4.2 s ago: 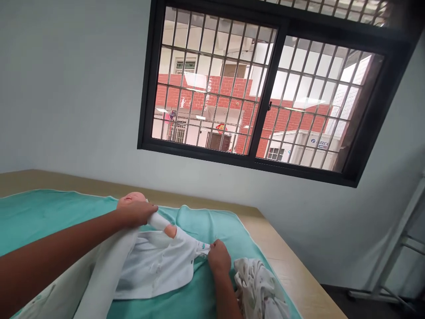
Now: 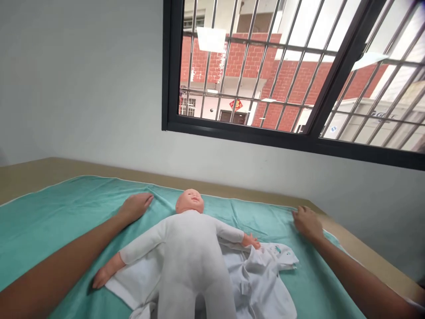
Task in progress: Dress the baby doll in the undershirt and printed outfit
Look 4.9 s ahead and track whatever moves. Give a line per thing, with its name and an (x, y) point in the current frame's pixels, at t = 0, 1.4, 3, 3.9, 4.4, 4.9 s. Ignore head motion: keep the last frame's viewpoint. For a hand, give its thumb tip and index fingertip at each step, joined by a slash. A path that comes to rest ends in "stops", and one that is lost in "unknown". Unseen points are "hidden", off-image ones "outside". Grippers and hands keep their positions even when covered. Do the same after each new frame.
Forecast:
baby doll: (193, 257) (231, 249) (10, 240) stops
white undershirt: (249, 282) (249, 282) (249, 282) (201, 252) (215, 253) (238, 233)
left hand: (154, 197)/(154, 200) (235, 223)/(230, 216) outside (165, 231)/(163, 237) (225, 215)/(224, 214) outside/(289, 253)
right hand: (293, 211)/(291, 212) (239, 209)/(230, 220) (121, 194)/(128, 196) (264, 260)/(265, 266) (237, 291)/(240, 291) (308, 284)/(249, 264)

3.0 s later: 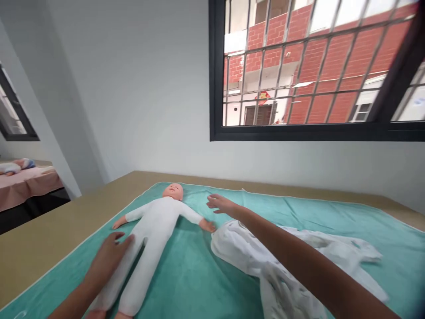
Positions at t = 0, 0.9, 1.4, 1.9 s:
white undershirt: (299, 253) outside hidden hidden
left hand: (134, 233)/(130, 234) (251, 224)/(251, 228) (325, 207)/(324, 206) outside/(396, 225)
right hand: (209, 197)/(208, 198) (346, 254)/(348, 260) (328, 273)/(331, 274) (414, 251)/(353, 240)

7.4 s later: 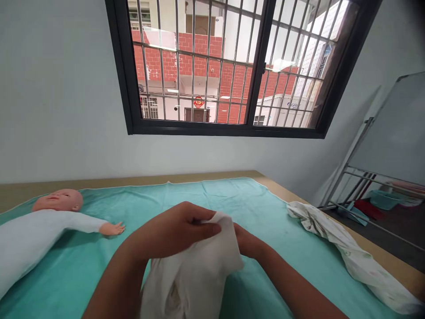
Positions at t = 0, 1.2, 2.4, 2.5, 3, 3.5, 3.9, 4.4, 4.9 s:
white undershirt: (193, 275) (190, 228) (184, 225) (184, 225) (185, 226) (182, 227) (185, 226) (183, 227) (181, 225)
left hand: (218, 224)/(204, 242) (155, 191)/(152, 196) (212, 236)/(209, 220) (221, 248)/(216, 223) (216, 238)/(215, 240) (213, 225)/(214, 230) (213, 227)/(213, 241) (139, 259)/(152, 249) (140, 256)/(149, 253)

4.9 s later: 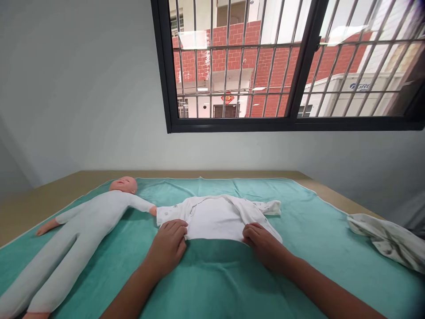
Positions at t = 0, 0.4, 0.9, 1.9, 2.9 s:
left hand: (181, 239)/(188, 238) (191, 242)/(193, 242) (165, 224)/(160, 225) (196, 246)/(199, 235) (202, 251)/(197, 256)
right hand: (244, 237)/(247, 245) (243, 242)/(249, 249) (262, 220)/(272, 229) (223, 211)/(224, 206) (191, 236)/(189, 218)

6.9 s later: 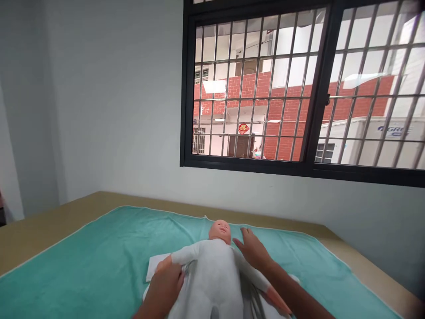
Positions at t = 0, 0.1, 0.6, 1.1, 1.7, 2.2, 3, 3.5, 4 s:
baby doll: (216, 273) (216, 273) (207, 275) (214, 279) (228, 286) (225, 288) (226, 286) (224, 286) (196, 290)
white undershirt: (249, 297) (253, 298) (231, 303) outside (192, 300) (188, 302) (187, 301) (188, 302) outside
left hand: (182, 272)/(181, 282) (187, 264)/(186, 275) (183, 264)/(186, 270) (183, 263)/(182, 261) (175, 253)/(172, 263) (173, 255)/(169, 266) (191, 264)/(188, 276) (186, 258)/(187, 263) (190, 254)/(188, 261)
right hand: (235, 238)/(236, 231) (224, 243)/(223, 234) (181, 257)/(186, 250) (189, 252)/(189, 247) (206, 257)/(205, 256) (207, 261)/(204, 260) (212, 245)/(217, 250) (236, 252)/(239, 263) (217, 272)/(212, 261)

